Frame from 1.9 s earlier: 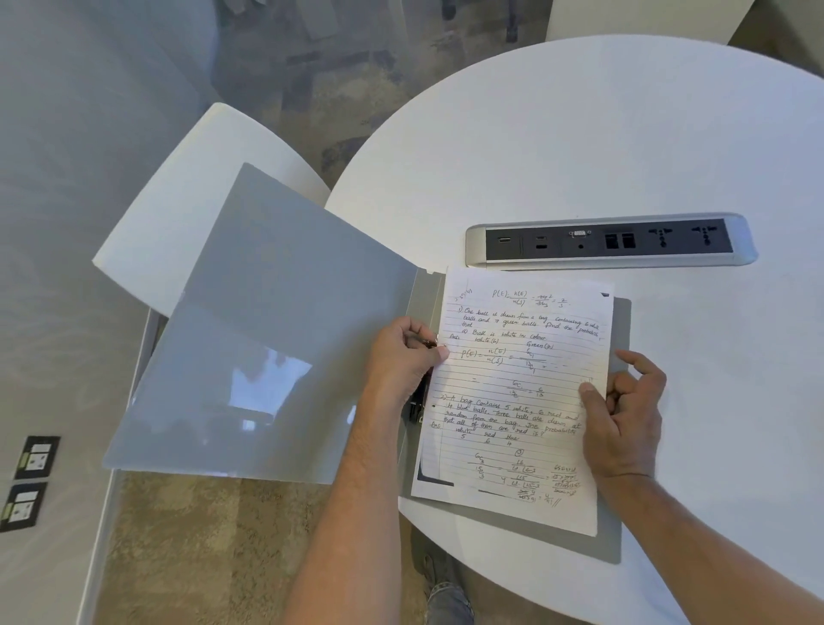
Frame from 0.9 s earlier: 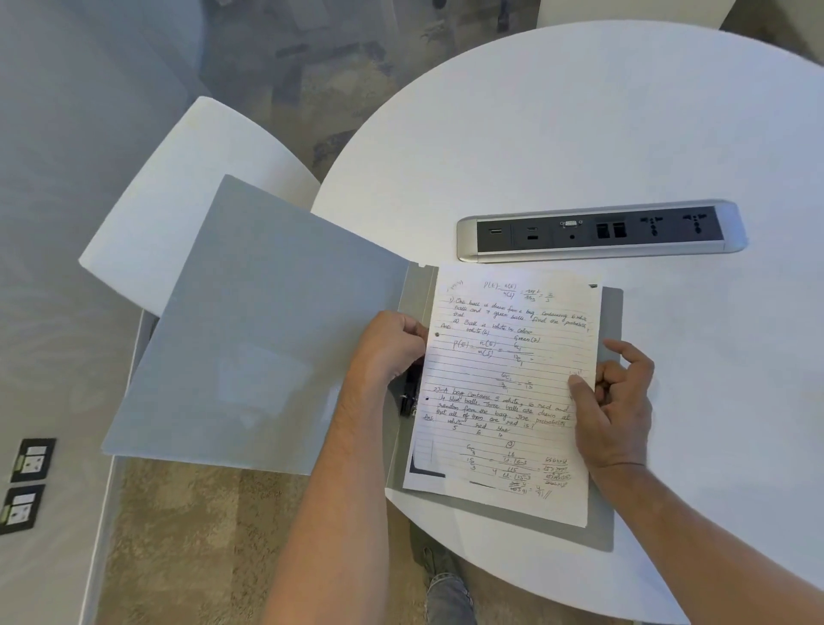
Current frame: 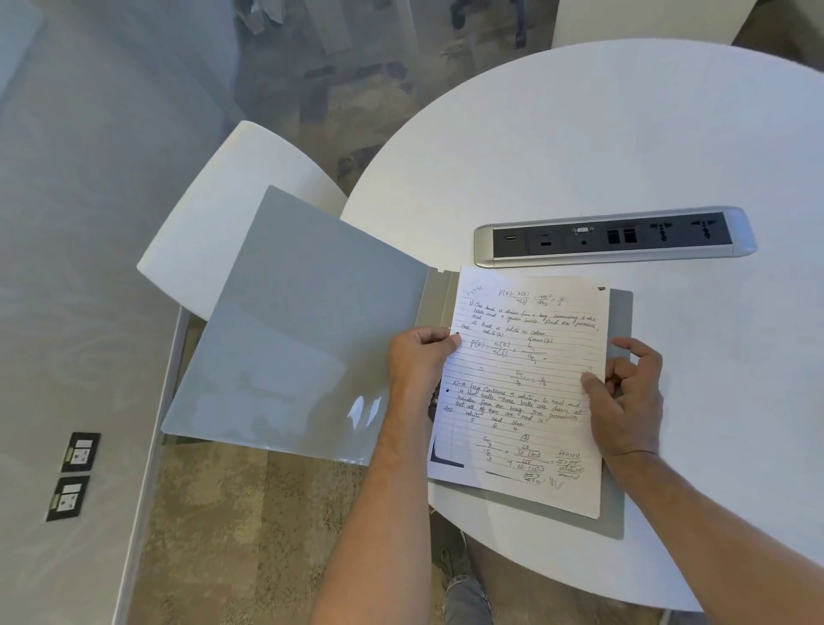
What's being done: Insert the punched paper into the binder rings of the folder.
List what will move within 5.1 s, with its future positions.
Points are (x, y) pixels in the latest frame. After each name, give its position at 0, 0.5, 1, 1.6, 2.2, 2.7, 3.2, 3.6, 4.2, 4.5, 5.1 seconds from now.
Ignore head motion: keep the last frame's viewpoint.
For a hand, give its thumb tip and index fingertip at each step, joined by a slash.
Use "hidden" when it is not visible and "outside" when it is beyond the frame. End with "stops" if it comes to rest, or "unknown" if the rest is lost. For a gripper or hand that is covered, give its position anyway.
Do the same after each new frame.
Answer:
left hand: (461, 342)/(456, 341) (460, 352)/(453, 345) (455, 351)/(451, 345) (454, 349)/(450, 349) (457, 361)/(453, 361) (448, 395)/(439, 398) (430, 395)/(429, 399) (437, 399)/(437, 400) (440, 399)/(440, 402) (450, 407)/(440, 407) (450, 397)/(435, 393)
right hand: (593, 379)/(615, 346) (595, 382)/(612, 351) (592, 379)/(614, 351) (589, 381)/(612, 351) (592, 381)/(617, 351) (591, 381)/(616, 350) (587, 383)/(610, 353) (586, 385)/(606, 352) (587, 382)/(607, 354) (598, 378)/(628, 349) (491, 399)/(493, 344)

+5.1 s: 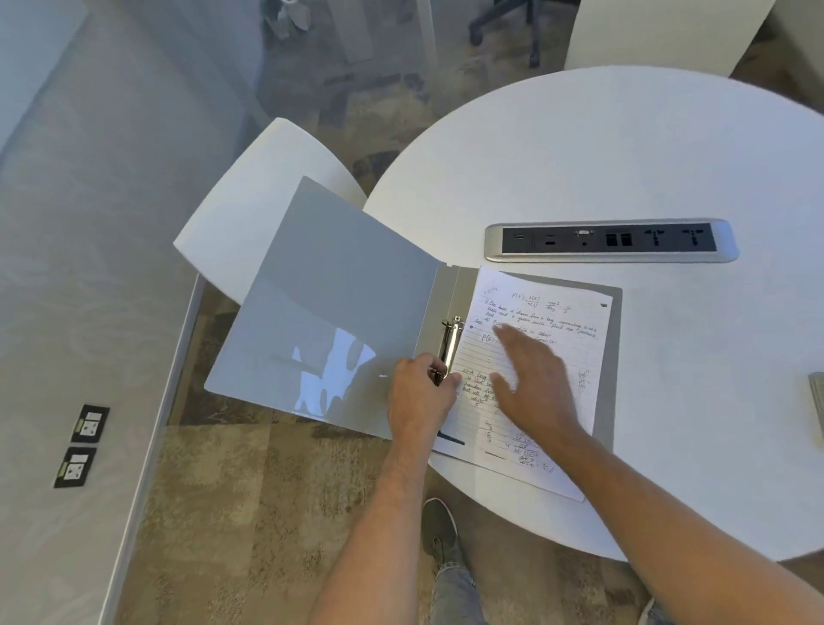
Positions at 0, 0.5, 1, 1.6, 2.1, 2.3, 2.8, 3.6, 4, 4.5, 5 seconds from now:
stack of punched handwritten paper: (528, 376) (532, 377) (524, 359) (525, 358) (527, 358) (528, 356) (527, 354) (532, 367) stops
grey ring binder folder: (425, 354) (425, 354) (425, 354) (425, 354) (425, 354) (425, 354) (425, 354) (425, 354) (425, 354) (425, 354) (439, 345)
left hand: (458, 372)/(445, 368) (479, 330)/(465, 338) (462, 325)/(461, 334) (464, 323)/(463, 329) (471, 328)/(464, 324) (470, 322)/(457, 320) (464, 314)/(461, 304) (467, 325)/(466, 320) (453, 341)/(440, 335) (462, 353)/(445, 375) (470, 360)/(446, 379)
right hand: (495, 375)/(500, 326) (580, 342)/(585, 323) (591, 367)/(599, 341) (585, 368)/(597, 343) (585, 374)/(600, 343) (585, 374)/(599, 344) (585, 376)/(599, 345) (584, 376)/(597, 346) (582, 375)/(594, 349) (580, 375)/(589, 352) (568, 372)/(580, 350)

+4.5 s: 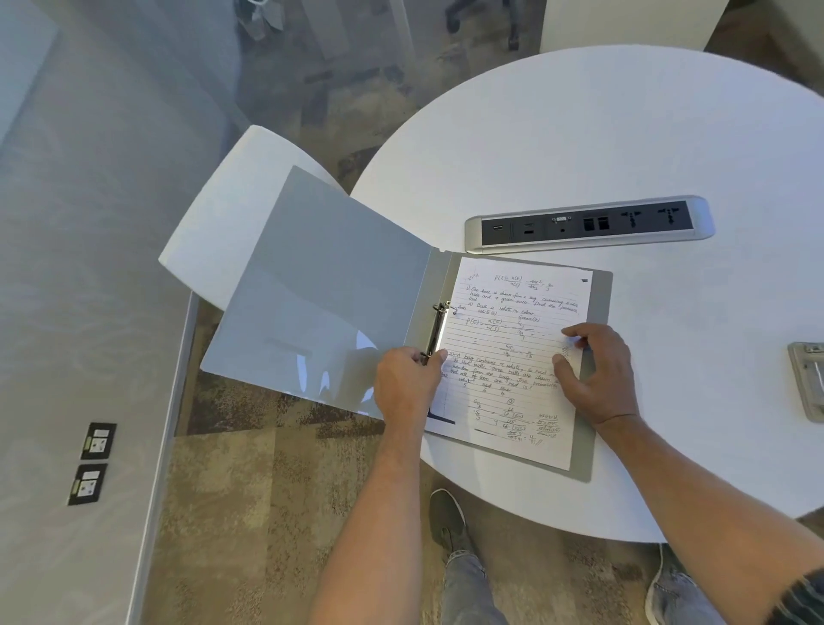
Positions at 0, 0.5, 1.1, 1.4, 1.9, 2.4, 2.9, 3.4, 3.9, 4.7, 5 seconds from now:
stack of punched handwritten paper: (512, 358) (512, 361) (566, 378) (569, 377) (585, 381) (582, 388) (579, 399) (547, 393) (519, 387) (500, 387) (474, 389)
grey ring binder folder: (420, 341) (421, 340) (467, 368) (472, 364) (486, 375) (481, 388) stops
left hand: (446, 349)/(431, 372) (454, 354)/(431, 375) (510, 384)/(481, 398) (505, 388)/(488, 399) (514, 406)/(495, 419) (537, 427)/(521, 423) (568, 370)/(533, 376) (440, 385)/(455, 385) (392, 389)/(388, 365) (375, 389)/(364, 349) (370, 393)/(362, 336)
right hand: (561, 362)/(569, 339) (550, 359)/(561, 337) (592, 394)/(654, 384) (613, 393)/(656, 383) (610, 400)/(666, 385) (625, 420)/(671, 407) (561, 387)/(567, 399) (512, 408)/(494, 395) (600, 431)/(657, 391) (594, 430)/(656, 401) (541, 386)/(559, 380)

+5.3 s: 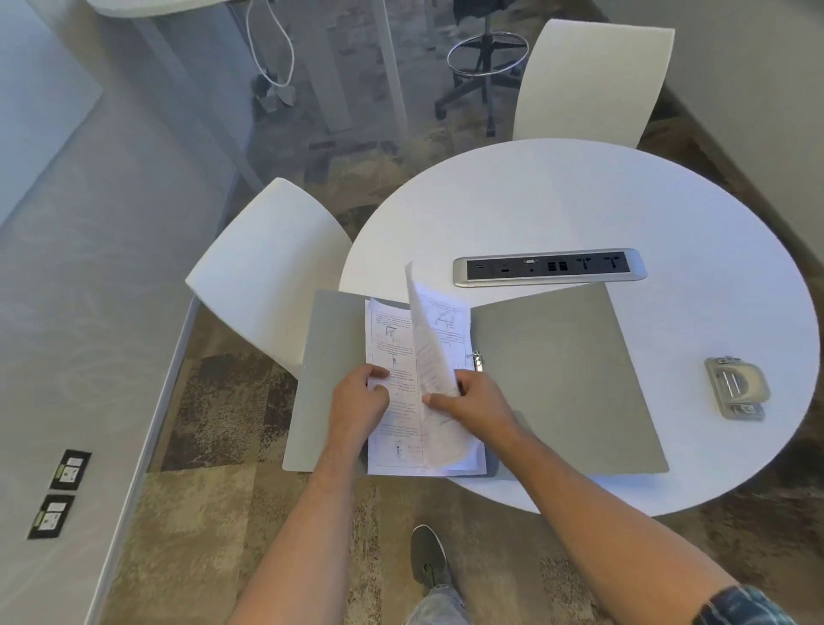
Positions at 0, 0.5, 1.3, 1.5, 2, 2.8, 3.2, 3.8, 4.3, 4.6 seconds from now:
stack of punched handwritten paper: (425, 380) (421, 389) (522, 374) (546, 383) stops
black plastic binder clamp bar: hidden hidden hidden hidden hidden (477, 370) (477, 374) (475, 375) (483, 379) (492, 384)
left hand: (377, 389)/(386, 373) (394, 374)/(376, 359) (538, 383)/(532, 376) (505, 379)/(505, 383) (474, 395)/(472, 399) (479, 398)/(471, 398) (484, 396)/(478, 392) (478, 381)/(471, 374) (481, 375)/(474, 364) (488, 399)/(486, 394)
right hand: (424, 399)/(433, 394) (444, 440)/(440, 402) (540, 371)/(533, 368) (582, 384)/(582, 388) (543, 406)/(544, 373) (511, 430)/(496, 394) (511, 431)/(497, 390) (520, 439)/(506, 404) (521, 443)/(508, 407) (508, 488)/(497, 418)

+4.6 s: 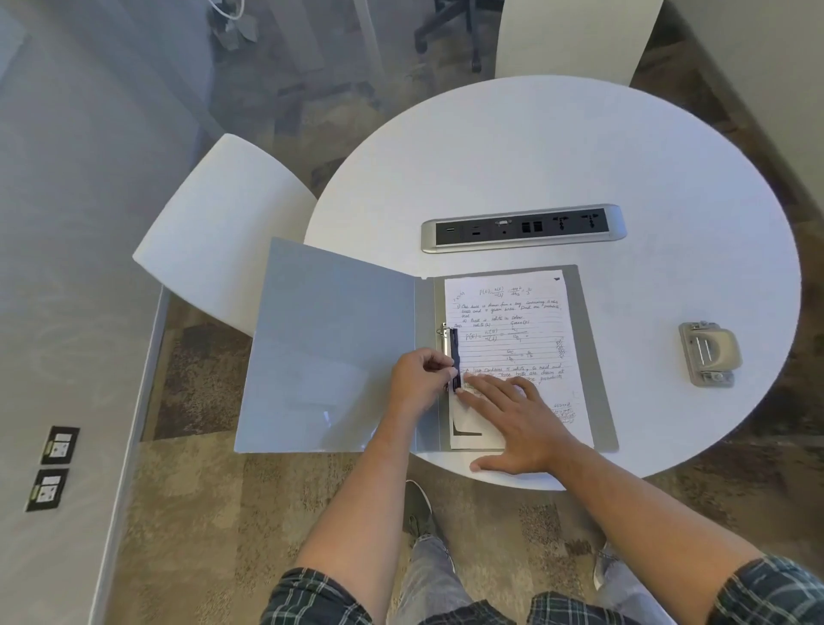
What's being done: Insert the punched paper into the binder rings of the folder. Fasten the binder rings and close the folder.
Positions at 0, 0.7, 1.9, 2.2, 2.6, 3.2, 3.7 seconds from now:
grey ring binder folder: (429, 362) (429, 362) (429, 362) (429, 362) (429, 362) (462, 353) (515, 342)
left hand: (453, 374)/(451, 369) (453, 374)/(454, 375) (457, 372)/(447, 384) (458, 372)/(446, 383) (369, 335)/(301, 287) (414, 306)/(412, 309) (503, 420)/(476, 349)
right hand: (471, 463)/(463, 392) (455, 401)/(456, 360) (454, 381)/(458, 352) (454, 378)/(459, 349) (459, 382)/(460, 340) (521, 315)/(510, 308) (584, 373)/(602, 333)

